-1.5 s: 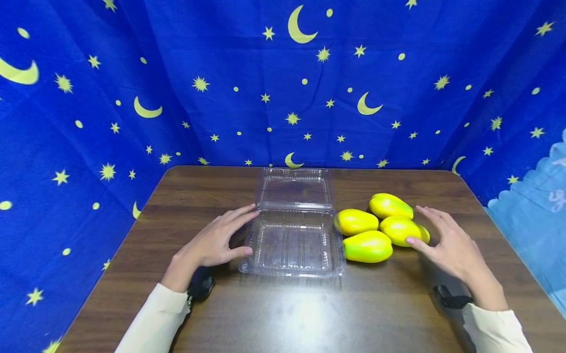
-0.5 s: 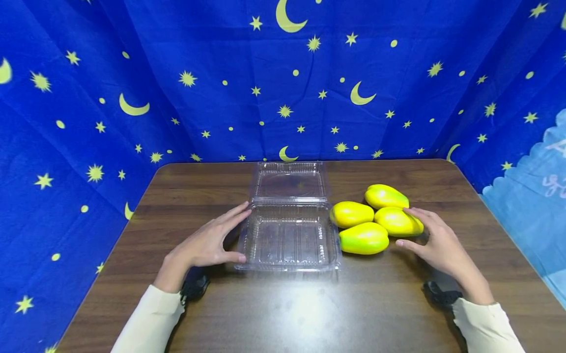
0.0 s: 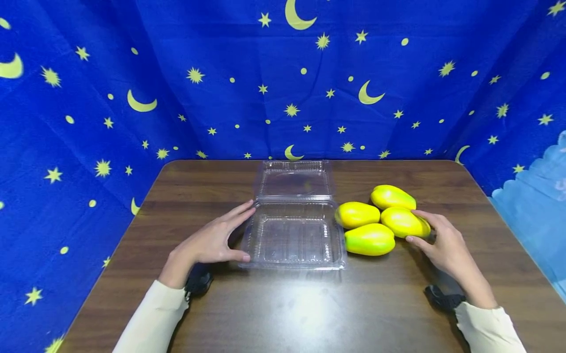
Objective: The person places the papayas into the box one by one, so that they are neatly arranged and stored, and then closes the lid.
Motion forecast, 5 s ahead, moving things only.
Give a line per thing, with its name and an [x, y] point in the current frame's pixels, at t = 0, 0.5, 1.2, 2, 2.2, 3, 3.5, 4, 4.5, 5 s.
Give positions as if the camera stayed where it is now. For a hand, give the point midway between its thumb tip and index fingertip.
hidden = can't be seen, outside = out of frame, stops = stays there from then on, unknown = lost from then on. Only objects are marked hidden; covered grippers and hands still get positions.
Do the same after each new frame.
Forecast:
yellow papaya: [404, 223] [404, 223] [405, 222] [404, 213] [402, 209] [374, 198] [353, 196] [325, 208] [307, 222] [291, 233]
right hand: [410, 225] [410, 225] [412, 223] [410, 214] [407, 210] [380, 200] [360, 197] [332, 212] [312, 224] [295, 233]

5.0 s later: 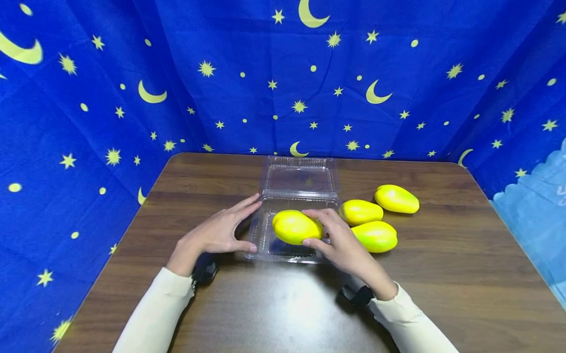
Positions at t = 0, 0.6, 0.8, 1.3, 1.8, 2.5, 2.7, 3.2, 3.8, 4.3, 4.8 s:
yellow papaya: [297, 227] [288, 235] [286, 238] [284, 241] [281, 241] [281, 240] [281, 240] [281, 235] stops
right hand: [301, 227] [290, 233] [288, 236] [285, 239] [285, 239] [285, 237] [285, 237] [288, 235] [299, 226] [325, 213] [353, 211]

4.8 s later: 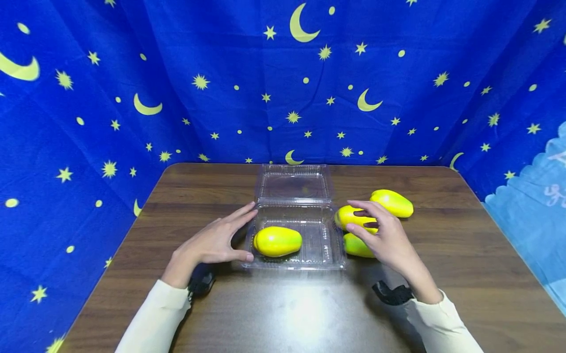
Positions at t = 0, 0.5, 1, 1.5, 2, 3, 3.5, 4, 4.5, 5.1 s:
yellow-green papaya: [361, 245] [361, 245] [361, 245] [361, 245] [361, 245] [365, 236] [369, 237] [371, 237] [377, 239] [371, 225]
right hand: [347, 215] [363, 222] [373, 226] [375, 231] [375, 235] [373, 237] [373, 238] [374, 237] [376, 238] [376, 227]

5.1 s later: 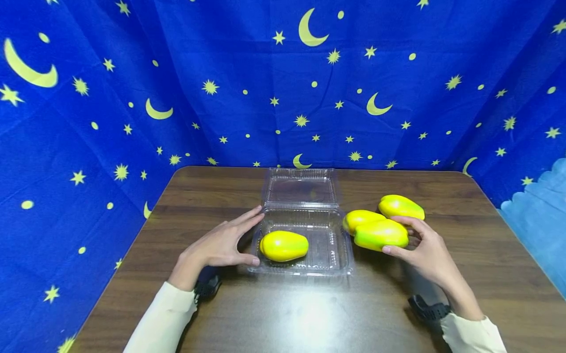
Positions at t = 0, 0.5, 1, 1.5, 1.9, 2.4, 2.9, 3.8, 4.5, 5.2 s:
yellow-green papaya: [381, 234] [374, 223] [348, 210] [336, 207] [326, 209] [311, 213] [302, 213] [288, 219] [286, 224] [285, 226]
right hand: [386, 233] [379, 222] [353, 207] [341, 203] [331, 206] [316, 210] [307, 210] [294, 217] [291, 221] [289, 222]

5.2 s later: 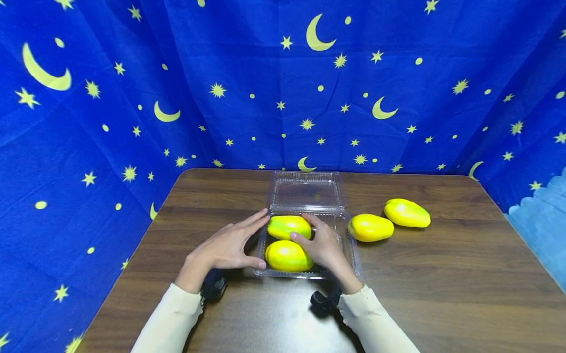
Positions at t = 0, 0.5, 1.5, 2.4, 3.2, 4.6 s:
right hand: [295, 225] [296, 223] [320, 205] [365, 191] [381, 205] [367, 222]

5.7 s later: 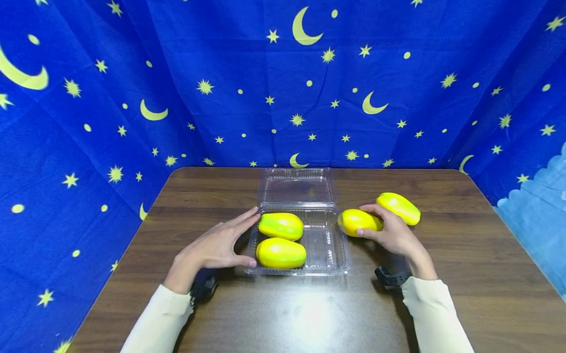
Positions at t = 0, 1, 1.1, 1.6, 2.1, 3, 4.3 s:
yellow papaya: [360, 223] [365, 213] [365, 212] [358, 207] [348, 204] [319, 216] [315, 222]
right hand: [357, 220] [364, 210] [364, 209] [359, 204] [350, 202] [320, 214] [315, 222]

